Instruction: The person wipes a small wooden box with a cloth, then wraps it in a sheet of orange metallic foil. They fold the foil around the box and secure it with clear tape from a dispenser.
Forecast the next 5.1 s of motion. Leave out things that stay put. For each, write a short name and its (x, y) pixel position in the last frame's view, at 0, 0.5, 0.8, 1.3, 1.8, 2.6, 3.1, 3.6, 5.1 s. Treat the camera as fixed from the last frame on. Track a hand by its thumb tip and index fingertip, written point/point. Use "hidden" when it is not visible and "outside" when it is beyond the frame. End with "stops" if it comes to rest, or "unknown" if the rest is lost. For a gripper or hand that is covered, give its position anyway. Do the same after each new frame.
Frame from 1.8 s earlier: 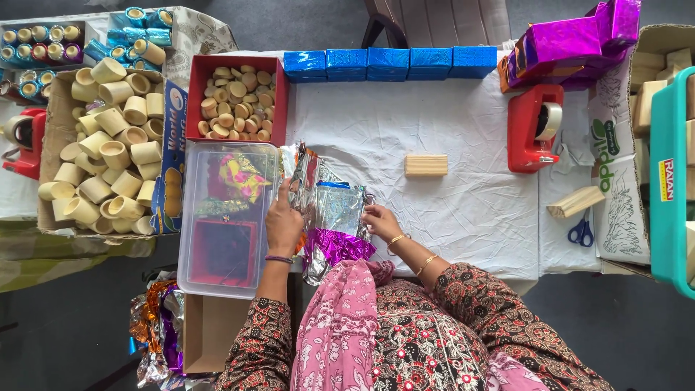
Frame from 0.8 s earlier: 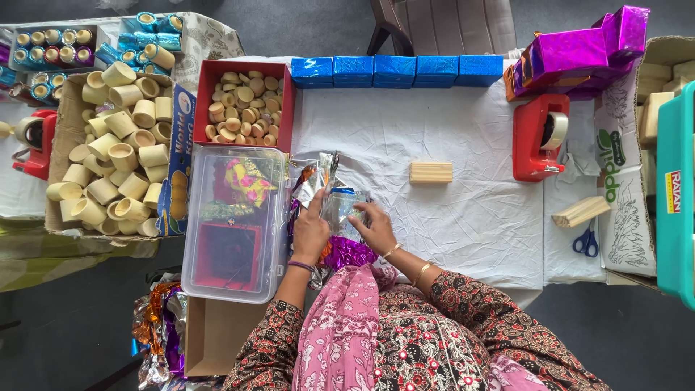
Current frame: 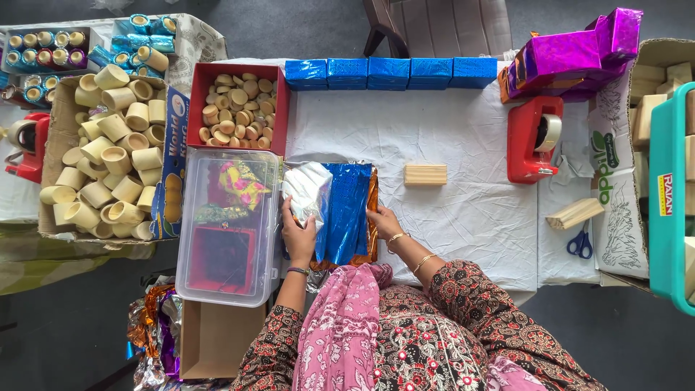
orange metallic foil sheet: (307, 190) (339, 204) (328, 201) (313, 220) (358, 218) (335, 210) (334, 222) (339, 218) (368, 205)
stack of colored foil sheets: (342, 215) (336, 213) (344, 214) (338, 211) (335, 206) (334, 203) (327, 202) (330, 204) (322, 211)
left hand: (312, 216)/(288, 195) (358, 234)/(337, 206) (335, 228)/(330, 225) (300, 210)/(300, 206) (317, 224)/(316, 215) (307, 222)/(288, 203) (323, 220)/(314, 193) (333, 211)/(335, 208) (386, 195)/(390, 190)
right hand: (365, 214)/(363, 213) (369, 206)/(365, 211) (357, 220)/(363, 205) (352, 206)/(377, 184) (372, 209)/(373, 193) (359, 227)/(353, 203) (353, 222)/(339, 206) (345, 244)/(340, 209) (402, 214)/(409, 204)

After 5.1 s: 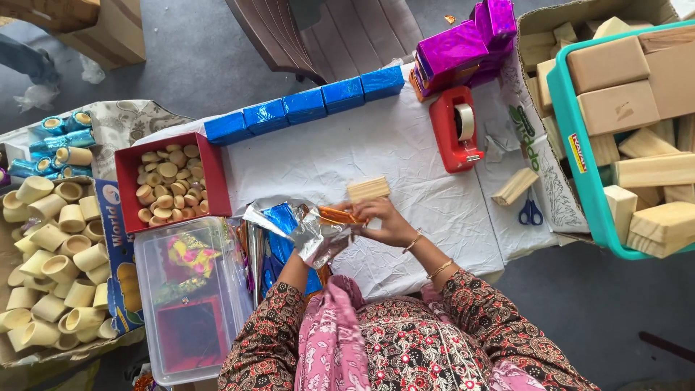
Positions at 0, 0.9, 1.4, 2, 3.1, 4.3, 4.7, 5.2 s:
small wooden box: (368, 189) (368, 189) (368, 189) (368, 189) (345, 196) (348, 161) (348, 161) (349, 177)
orange metallic foil sheet: (326, 230) (337, 209) (332, 210) (334, 212) (342, 181) (350, 181) (351, 164) (354, 178)
left hand: (344, 213)/(348, 207) (332, 236)/(328, 230) (316, 233)/(316, 223) (354, 239)/(356, 230) (385, 230)/(369, 201) (331, 175)/(328, 177) (358, 190)/(341, 172) (365, 231)/(386, 215)
right hand: (356, 233)/(360, 222) (363, 211)/(360, 216) (362, 214)/(361, 216) (358, 208)/(363, 212) (356, 215)/(352, 194) (368, 158)/(370, 155) (366, 149)/(368, 138) (348, 193)/(346, 163)

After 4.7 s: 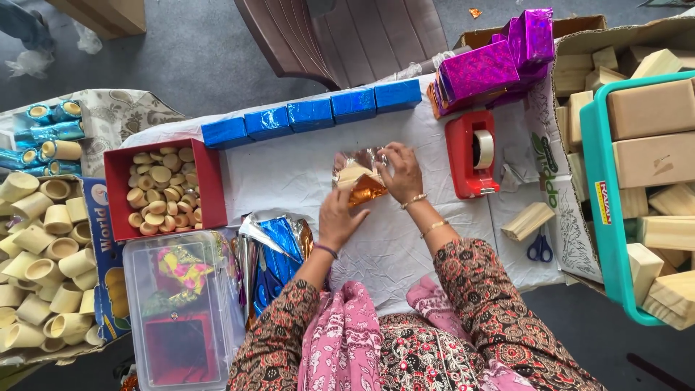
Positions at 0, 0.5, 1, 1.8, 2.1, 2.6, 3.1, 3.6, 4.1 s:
small wooden box: (356, 176) (357, 190) (363, 201) (373, 202) (379, 201) (371, 199) (367, 197) (369, 194) (366, 191)
left hand: (367, 209)/(350, 189) (371, 248)/(395, 235) (386, 270)/(401, 241) (367, 230)/(373, 210) (364, 213)/(366, 204) (354, 201)/(353, 199) (359, 211)/(349, 201) (353, 209)/(345, 209) (349, 199)/(344, 200)
right hand: (378, 165)/(382, 153) (356, 208)/(355, 175) (374, 208)/(361, 187) (397, 231)/(401, 200) (396, 215)/(399, 201) (386, 201)/(394, 199) (388, 197)/(397, 199) (383, 203)/(382, 180) (385, 195)/(384, 187)

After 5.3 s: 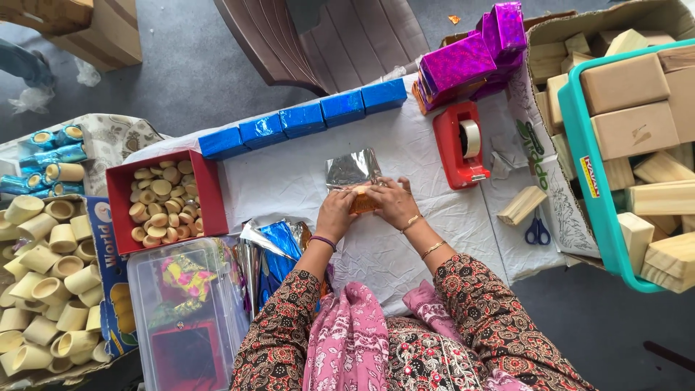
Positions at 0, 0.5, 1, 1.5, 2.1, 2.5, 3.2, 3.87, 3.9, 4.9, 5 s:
piece of clear tape: hidden hidden hidden (481, 158) (482, 178) (484, 179) (386, 194) hidden hidden (373, 185) (371, 187)
right hand: (373, 215)/(364, 191) (399, 190)/(401, 184) (480, 163)/(482, 162) (485, 163)/(484, 163) (478, 176)/(502, 166) (482, 177)/(497, 172) (386, 195)/(385, 193) (370, 196)/(370, 160) (370, 196)/(370, 159) (380, 187)/(378, 185) (376, 189)/(373, 186)

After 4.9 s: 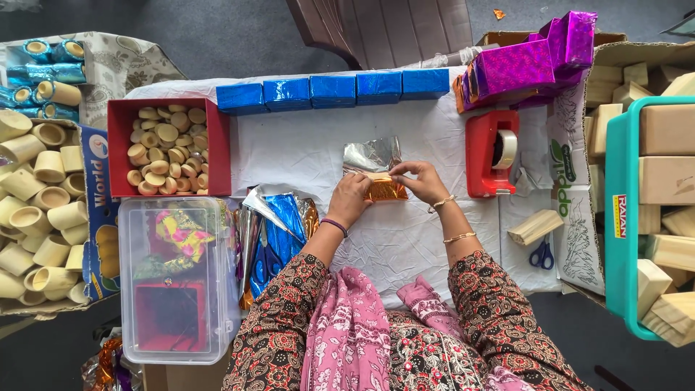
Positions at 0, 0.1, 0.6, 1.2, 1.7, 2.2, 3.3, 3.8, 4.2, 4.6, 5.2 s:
orange metallic foil sheet: (375, 171) (374, 171) (375, 169) (374, 169) (374, 168) (372, 176) (372, 191) (374, 189) (377, 177) (377, 172) (380, 171)
piece of clear tape: (388, 174) (384, 175) (373, 174) hidden hidden hidden hidden hidden hidden hidden hidden
left hand: (371, 203)/(372, 182) (370, 203)/(371, 183) (371, 203)/(372, 180) (372, 204)/(372, 182) (373, 204)/(372, 184) (355, 150)/(345, 139) (362, 207)/(368, 195) (360, 205)/(365, 197) (361, 182)/(360, 181) (359, 176)/(361, 170) (371, 183)/(378, 169)
right hand: (394, 177)/(393, 174) (390, 178)/(386, 175) (378, 176)/(375, 161) (380, 188)/(377, 182) (378, 201)/(378, 180) (391, 157)/(399, 139) (387, 212)/(391, 189) (390, 199)/(386, 193) (391, 181)/(390, 179) (393, 181)/(391, 167) (396, 178)/(392, 167)

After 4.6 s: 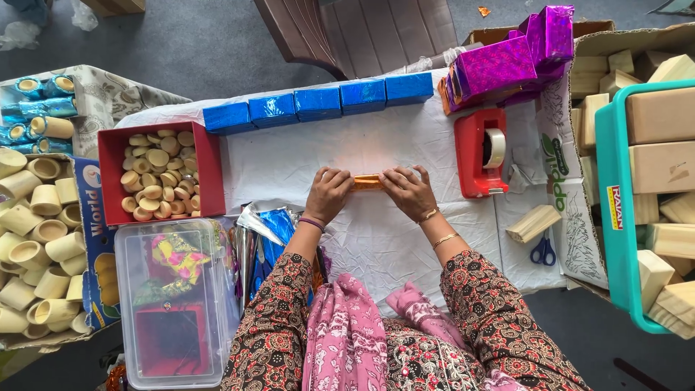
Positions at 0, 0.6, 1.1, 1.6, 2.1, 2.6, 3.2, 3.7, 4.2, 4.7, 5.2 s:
piece of clear tape: hidden hidden hidden hidden (496, 170) (494, 180) (450, 207) (379, 177) (383, 177) (377, 173) hidden
left hand: (350, 186)/(352, 180) (362, 193)/(368, 178) (361, 190)/(367, 175) (362, 188)/(367, 175) (363, 186)/(364, 177) (361, 185)/(364, 174) (363, 193)/(368, 177) stops
right hand: (384, 189)/(380, 175) (387, 185)/(381, 175) (403, 176)/(403, 175) (501, 175)/(506, 171) (499, 175)/(499, 177) (499, 183)/(525, 177) (449, 203)/(451, 199) (381, 178)/(384, 176) (382, 177)/(399, 159) (379, 171)/(400, 167) (379, 171)/(405, 171)

